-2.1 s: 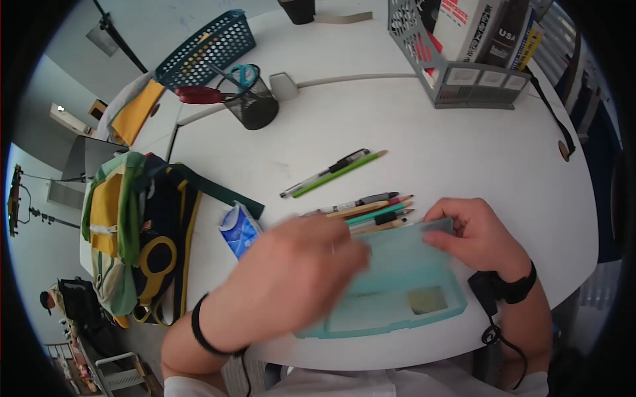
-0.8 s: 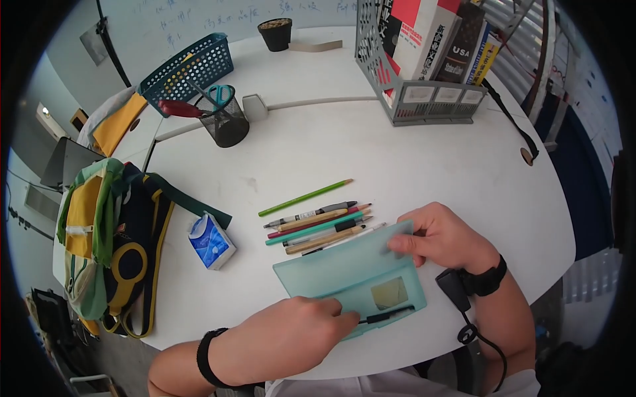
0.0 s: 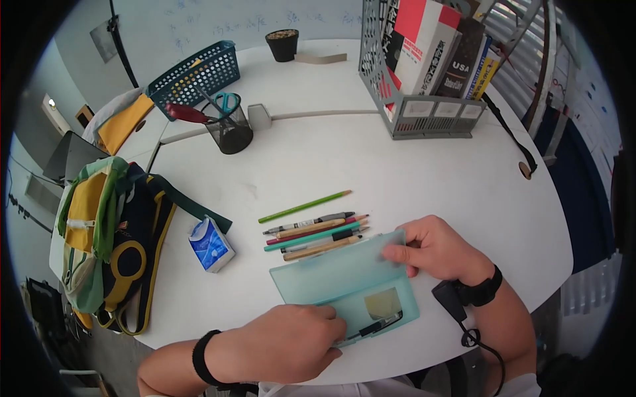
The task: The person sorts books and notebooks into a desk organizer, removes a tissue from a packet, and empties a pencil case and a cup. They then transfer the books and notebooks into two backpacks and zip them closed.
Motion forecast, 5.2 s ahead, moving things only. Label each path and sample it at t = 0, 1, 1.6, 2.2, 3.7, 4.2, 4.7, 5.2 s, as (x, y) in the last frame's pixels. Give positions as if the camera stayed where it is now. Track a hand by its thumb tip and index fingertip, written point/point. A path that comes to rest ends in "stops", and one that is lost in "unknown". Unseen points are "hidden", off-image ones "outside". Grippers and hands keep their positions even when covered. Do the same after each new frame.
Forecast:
translucent teal pencil case: (353, 293) (360, 311) (360, 311) (360, 311) (360, 311) (352, 305) (341, 322) (341, 325)
capped clear pen with black grip: (356, 335) (351, 305) (267, 209) (317, 264) (362, 328) (364, 330) (352, 335) (352, 335)
white pen with blue end: (342, 250) (342, 250) (342, 250) (342, 250) (342, 250) (342, 250) (342, 250) (332, 268)
left hand: (334, 351)/(337, 340) (325, 319)/(314, 304) (240, 233)/(236, 223) (281, 275)/(270, 253) (327, 349)/(339, 334) (331, 354)/(346, 342) (306, 285)/(304, 266) (294, 281)/(290, 275)
right hand: (383, 253)/(393, 264) (404, 299)/(411, 295) (445, 223)/(431, 205) (432, 258)/(406, 236) (398, 279)/(390, 245) (394, 284)/(384, 274) (398, 302)/(376, 291) (392, 303)/(382, 287)

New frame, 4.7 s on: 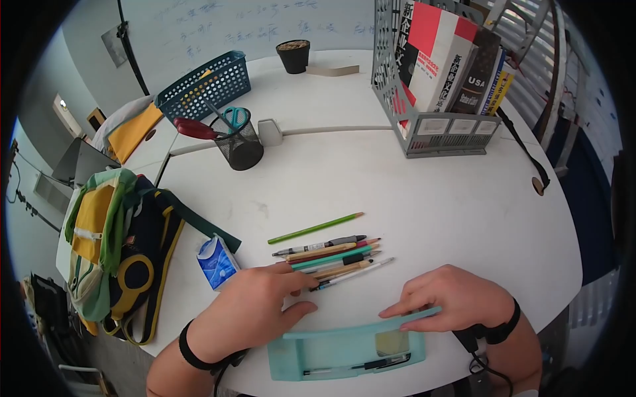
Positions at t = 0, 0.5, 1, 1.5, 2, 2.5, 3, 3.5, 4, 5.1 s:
translucent teal pencil case: (348, 349) (348, 352) (347, 349) (348, 341) (347, 341) (348, 340) (344, 312) (357, 316) (355, 312) (334, 328)
white pen with blue end: (352, 275) (341, 293) (288, 247) (220, 243) (229, 262) (230, 274) (325, 324) (356, 335) (354, 333) (343, 342)
left hand: (314, 311)/(313, 291) (302, 305)/(298, 299) (223, 252)/(216, 241) (150, 207)/(148, 184) (157, 216)/(154, 208) (165, 230)/(155, 222) (258, 342)/(215, 323) (315, 342)/(322, 340) (309, 344)/(337, 329) (292, 295)/(287, 283)
right hand: (406, 328)/(385, 317) (400, 329)/(390, 313) (396, 323)/(389, 306) (394, 309)/(407, 301) (394, 309)/(408, 301) (395, 309)/(409, 300) (395, 300)/(408, 296) (398, 291)/(407, 297) (396, 288)/(408, 299) unknown

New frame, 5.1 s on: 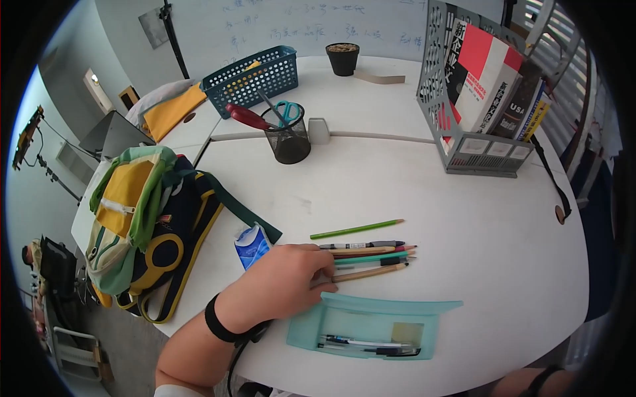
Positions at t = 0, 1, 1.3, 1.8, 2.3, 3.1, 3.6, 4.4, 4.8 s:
translucent teal pencil case: (366, 326) (365, 327) (374, 315) (377, 316) (376, 325) (373, 325) (383, 318) (369, 326) (367, 335)
plain wooden pencil: (366, 273) (345, 254) (364, 327) (365, 324) (370, 328) (367, 340) stops
plain wooden pencil: (363, 250) (363, 250) (363, 250) (363, 250) (363, 250) (374, 236) (372, 324) (365, 334) (365, 334)
left hand: (330, 290)/(326, 279) (297, 271)/(291, 262) (313, 325)/(309, 317) (326, 327)/(325, 325) (343, 340)/(354, 338) (346, 249)/(345, 239) (332, 331)/(352, 326) (336, 275)/(343, 264) (328, 262)/(328, 248)

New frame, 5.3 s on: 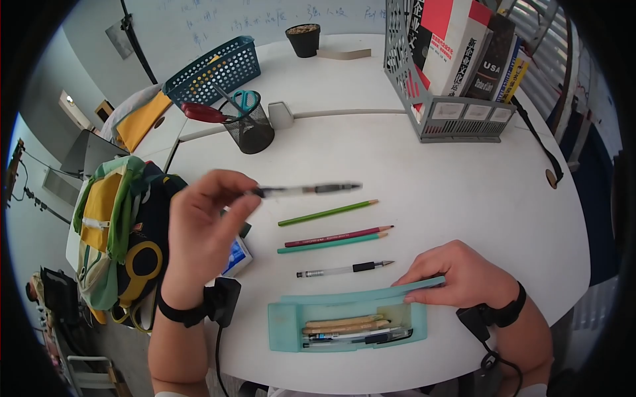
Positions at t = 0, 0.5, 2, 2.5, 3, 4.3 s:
translucent teal pencil case: (348, 321) (348, 325) (362, 311) stops
gray retractable pen: (303, 190) (207, 244) (356, 320) (366, 307) (367, 297) (367, 297)
uncapped clear pen with black grip: (345, 269) (345, 269) (345, 269) (345, 269) (345, 269) (357, 321)
left hand: (255, 200)/(251, 187) (164, 182)/(166, 173) (309, 336)/(303, 337) (308, 326)/(326, 323) (301, 329)/(326, 329) (317, 331)/(313, 328)
right hand: (413, 301)/(399, 288) (416, 310)/(397, 295) (409, 287)/(415, 289) (408, 288)/(421, 290) (410, 292)/(415, 291) (410, 283)/(418, 289)

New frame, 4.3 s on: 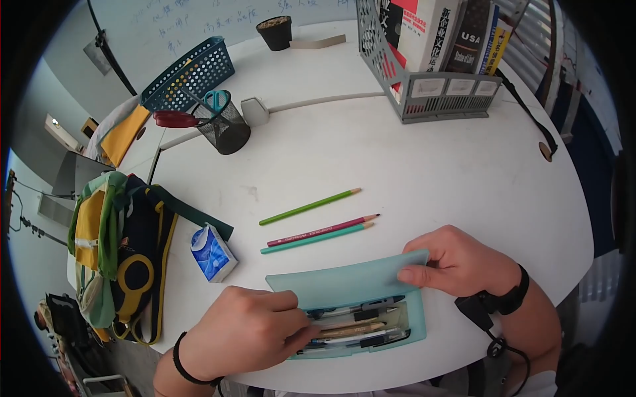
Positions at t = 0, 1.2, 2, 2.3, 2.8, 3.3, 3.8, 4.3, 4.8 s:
translucent teal pencil case: (353, 310) (344, 320) (356, 295) (354, 293) (346, 310) (345, 311) (351, 305) (358, 295) (349, 301)
uncapped clear pen with black grip: (348, 319) (351, 304) stops
dark red pencil: (324, 230) (322, 238) (366, 329) (373, 330) (366, 327) stops
teal pencil: (318, 238) (318, 238) (318, 238) (318, 238) (318, 238) (307, 251) (325, 288) (372, 318) (366, 321)
left hand: (307, 332)/(301, 329) (284, 260)/(281, 247) (328, 354)/(341, 335) (330, 355)/(337, 340) (268, 243)/(267, 229) (274, 267)/(274, 259) (272, 308)/(283, 294) (317, 339)/(340, 330) (275, 250)/(291, 227)
right hand: (399, 276)/(410, 280) (396, 302)/(394, 285) (397, 257)/(427, 265) (400, 259)/(436, 261) (399, 271)/(402, 268) (399, 271)/(403, 269) (412, 245)/(411, 263) (409, 242)/(427, 265) (408, 245)/(430, 265)

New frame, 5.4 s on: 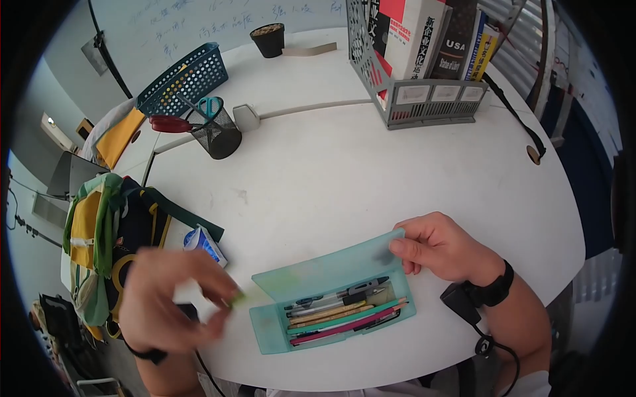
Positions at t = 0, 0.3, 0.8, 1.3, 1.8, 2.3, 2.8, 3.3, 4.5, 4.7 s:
translucent teal pencil case: (334, 303) (339, 294) (340, 294) (331, 311) (343, 310) (328, 243) (320, 203) (320, 203) (325, 200) (348, 198)
lime green pencil: (253, 294) (348, 310) (346, 309) hidden hidden hidden hidden hidden hidden hidden
blue and white tissue packet: (205, 247) (205, 247) (205, 247) (205, 247) (205, 247) (182, 258) (172, 254) (193, 255) (243, 185) (322, 191)
left hand: (224, 311)/(221, 296) (299, 328)/(307, 322) (301, 324)/(302, 319) (290, 328)/(286, 309) (306, 348)/(308, 320) (180, 269)/(202, 239) (186, 268)/(171, 216) (190, 268)/(174, 245) (255, 218)/(251, 194) (311, 224)/(316, 197)
right hand: (390, 243)/(407, 266) (390, 240)/(407, 265) (387, 248)/(399, 267) (396, 287)/(373, 262) (388, 323)/(361, 264) (380, 271)/(362, 215) (362, 229)/(347, 174) (364, 229)/(349, 173) (363, 228)/(353, 165) (360, 229)/(339, 155)

